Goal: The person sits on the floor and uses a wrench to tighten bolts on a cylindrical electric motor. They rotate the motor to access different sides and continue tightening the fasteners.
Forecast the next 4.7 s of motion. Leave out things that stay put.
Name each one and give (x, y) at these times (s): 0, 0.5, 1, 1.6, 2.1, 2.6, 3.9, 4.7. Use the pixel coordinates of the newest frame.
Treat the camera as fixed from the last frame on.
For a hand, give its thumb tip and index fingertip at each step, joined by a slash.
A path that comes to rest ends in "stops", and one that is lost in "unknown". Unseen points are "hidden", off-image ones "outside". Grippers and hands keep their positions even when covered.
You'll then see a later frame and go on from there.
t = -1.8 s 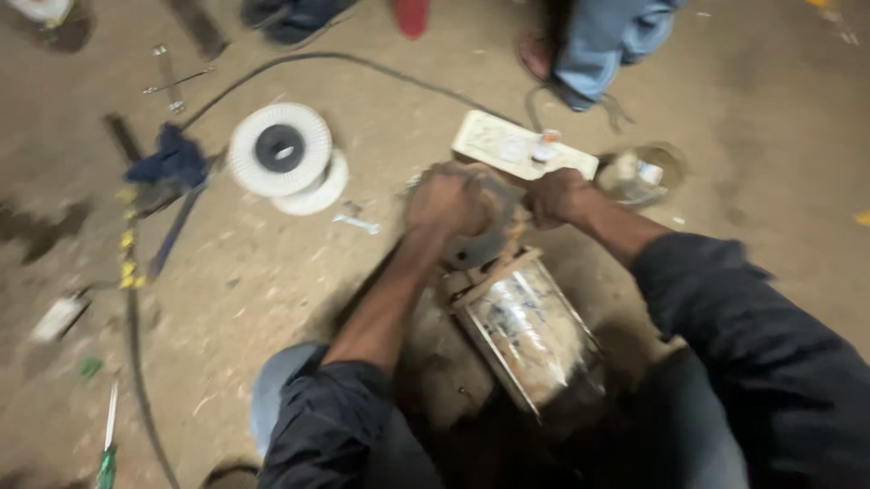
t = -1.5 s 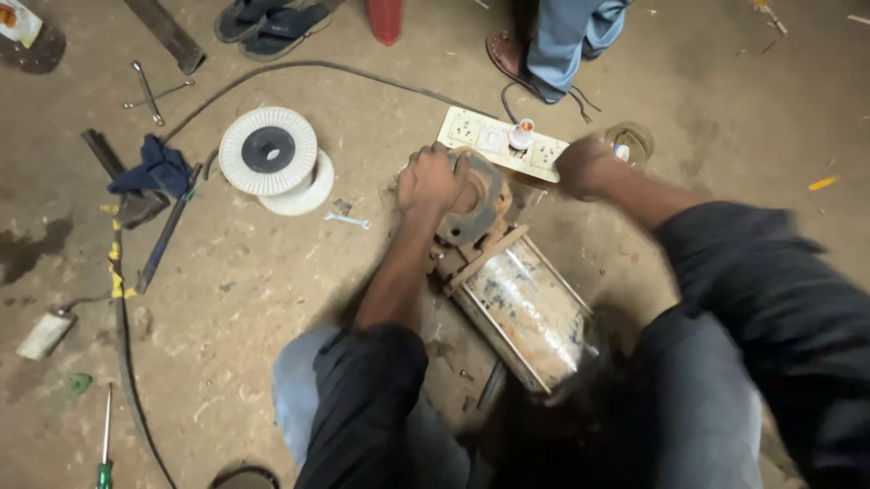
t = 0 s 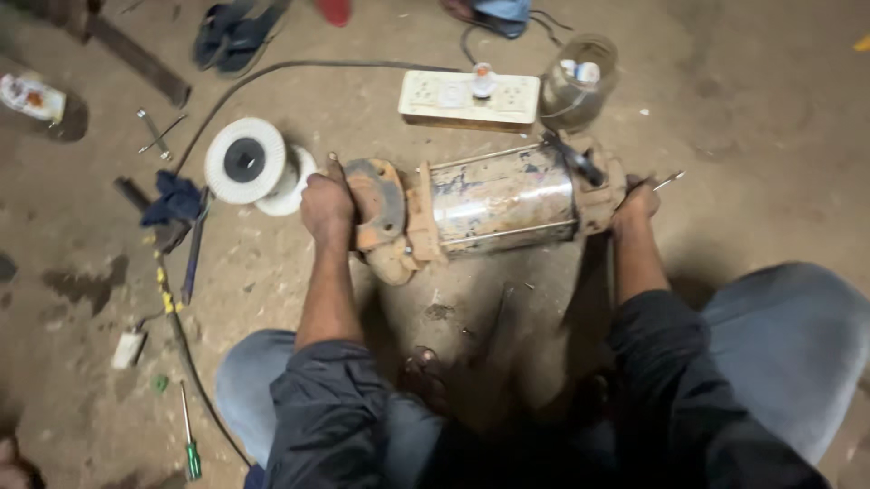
rusty cylindrical electric pump motor: (483, 206) (455, 198) (449, 200) stops
silver open-ended wrench: (661, 183) (533, 236) (415, 285) (420, 284) (417, 274) (421, 271) (429, 302) hidden
left hand: (332, 157)/(325, 187) (315, 168)/(310, 194) (311, 171)/(309, 197) stops
right hand: (654, 170)/(631, 167) (496, 202)/(487, 201) (419, 277)/(411, 284) (418, 270)/(428, 292) (418, 262)/(421, 278) (421, 273)/(424, 291) (429, 263)/(425, 274) (418, 356)/(403, 333)

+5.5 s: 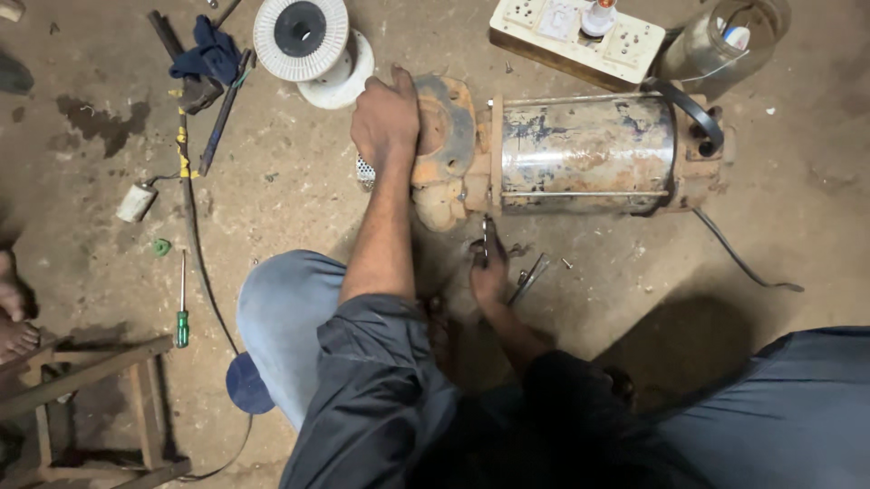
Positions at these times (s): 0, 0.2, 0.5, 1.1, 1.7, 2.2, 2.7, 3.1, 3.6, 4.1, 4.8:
rusty cylindrical electric pump motor: (546, 153) (547, 154) (546, 154) (550, 150) (545, 148) (545, 152) (542, 162) (537, 163) (532, 159) (539, 160) (523, 169)
silver open-ended wrench: (485, 242) (476, 237) (471, 227) (481, 220) (471, 233) (469, 232) (477, 310) (555, 278) (708, 235) (842, 152) (670, 71)
short dark metal pipe: (526, 280) (526, 280) (526, 280) (526, 280) (526, 280) (526, 280) (526, 280) (524, 304) (654, 250) (767, 192) hidden
left hand: (399, 67)/(385, 94) (402, 69)/(386, 95) (403, 72)/(388, 98) (402, 64)/(391, 90) (398, 64)/(382, 85) (402, 57)/(380, 89) (413, 63)/(387, 84) (413, 55)/(387, 77) (413, 60)/(388, 84) stops
right hand: (481, 252)/(489, 220) (477, 247)/(477, 214) (470, 237)/(471, 214) (461, 252)/(459, 262) (479, 224)/(480, 243) (474, 217)/(478, 239) (486, 322)/(475, 308) (564, 284)/(544, 268) (703, 248)/(714, 245) (837, 173)/(844, 158) (678, 101)/(677, 59)

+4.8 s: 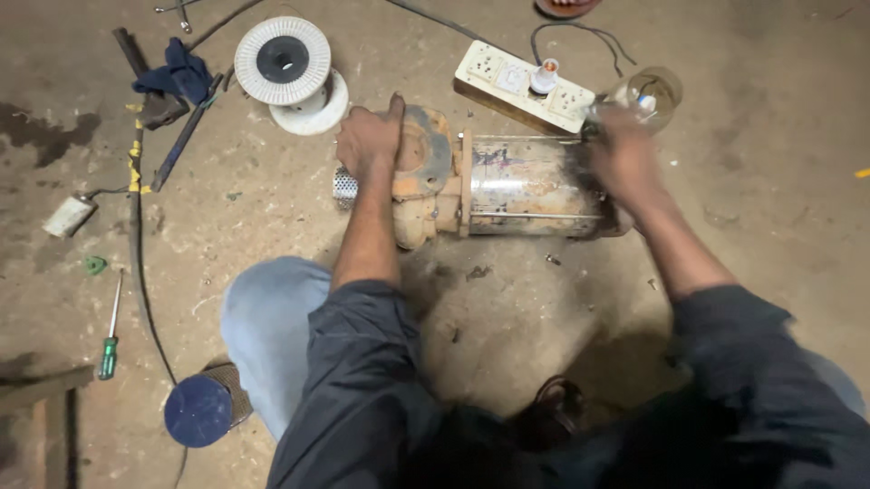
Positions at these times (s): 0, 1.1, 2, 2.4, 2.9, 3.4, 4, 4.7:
rusty cylindrical electric pump motor: (492, 185) (484, 275) (502, 300) (469, 299) (457, 304) (457, 304) (471, 300) (470, 296)
silver open-ended wrench: (593, 125) (500, 237) (517, 272) (517, 262) (500, 267) (489, 223) (468, 277) (467, 268)
left hand: (401, 97)/(369, 120) (305, 245)/(337, 270) (352, 204)/(356, 203) (432, 223)/(422, 215) (470, 233)/(473, 234) (449, 208)/(454, 209) (444, 230)/(440, 224) (450, 218)/(447, 214)
right hand: (600, 147)/(597, 116) (489, 241)/(510, 223) (501, 289)/(527, 289) (505, 220)/(505, 265) (500, 207)/(474, 266) (484, 240)/(472, 215) (469, 286)/(467, 272) (462, 274)/(463, 267)

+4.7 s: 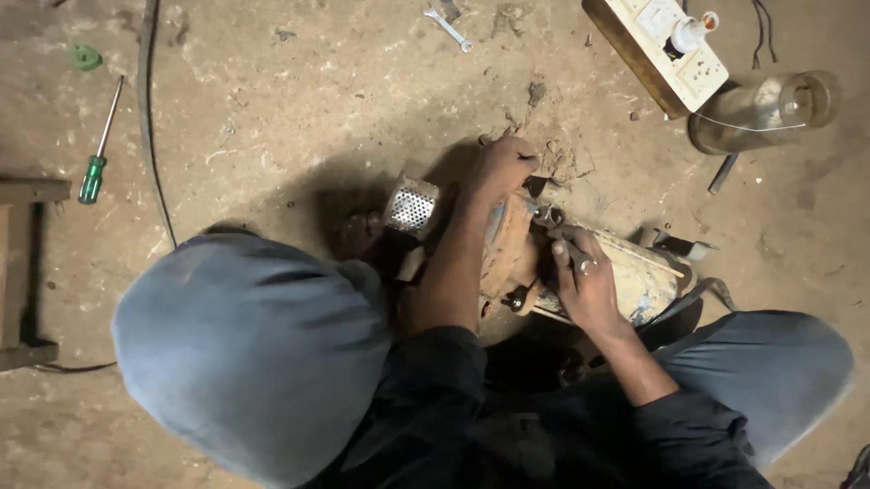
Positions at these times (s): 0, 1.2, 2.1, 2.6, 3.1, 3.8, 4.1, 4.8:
silver open-ended wrench: (563, 240) (573, 231) (569, 218) (646, 184) (561, 249) (551, 256) (566, 197) (560, 266)
left hand: (538, 162)/(533, 154) (545, 179)/(545, 172) (544, 172)/(542, 166) (546, 170)/(540, 164) (538, 170)/(529, 173) (544, 169)/(533, 174) (540, 173)/(533, 170) (538, 177)/(528, 183)
right hand: (557, 245)/(556, 236) (568, 230)/(567, 225) (574, 215)/(573, 218) (656, 178)/(654, 197) (561, 261)/(576, 256) (540, 274)/(557, 275) (570, 179)/(575, 182) (557, 283)/(576, 280)

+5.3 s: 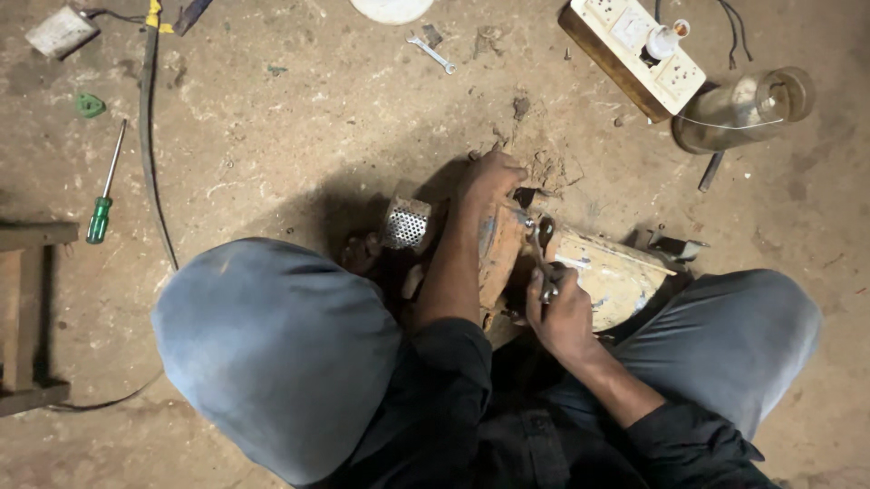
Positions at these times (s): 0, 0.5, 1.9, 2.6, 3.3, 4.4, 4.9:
silver open-ended wrench: (540, 255) (543, 257) (554, 238) (538, 249) (535, 179) (557, 231) (528, 195)
right hand: (533, 279)/(552, 274) (535, 277)/(556, 273) (558, 238)/(567, 231) (535, 262)/(550, 259) (537, 144)/(539, 161) (569, 233)/(574, 232) (516, 173)/(518, 162)

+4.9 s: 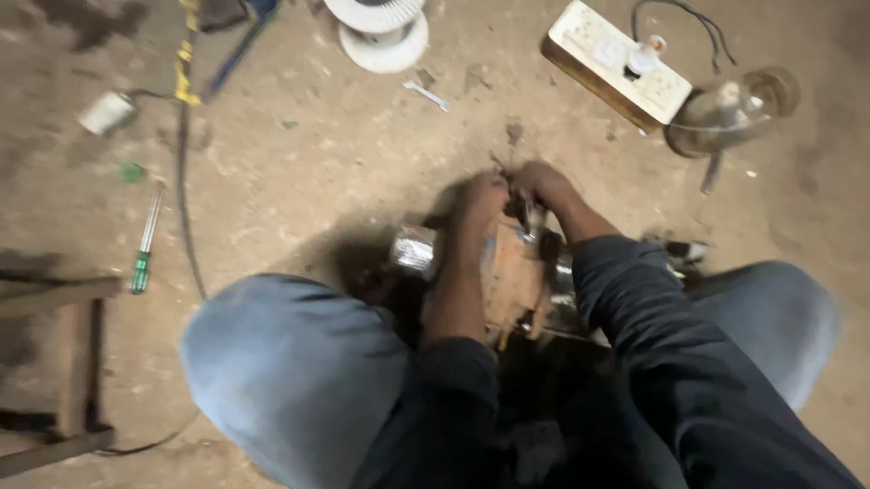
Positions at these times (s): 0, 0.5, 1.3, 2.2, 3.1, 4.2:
silver open-ended wrench: (529, 211) (521, 166) (555, 237) (542, 257) (543, 203) (544, 261)
left hand: (507, 186)/(506, 188) (523, 188)/(523, 189) (525, 182)/(517, 191) (522, 183)/(516, 193) (527, 183)/(520, 179) (517, 183)/(513, 190)
right hand: (514, 191)/(515, 181) (519, 136)/(529, 137) (576, 219)/(570, 233) (542, 276)/(545, 252) (542, 181)/(552, 185) (545, 275)/(555, 262)

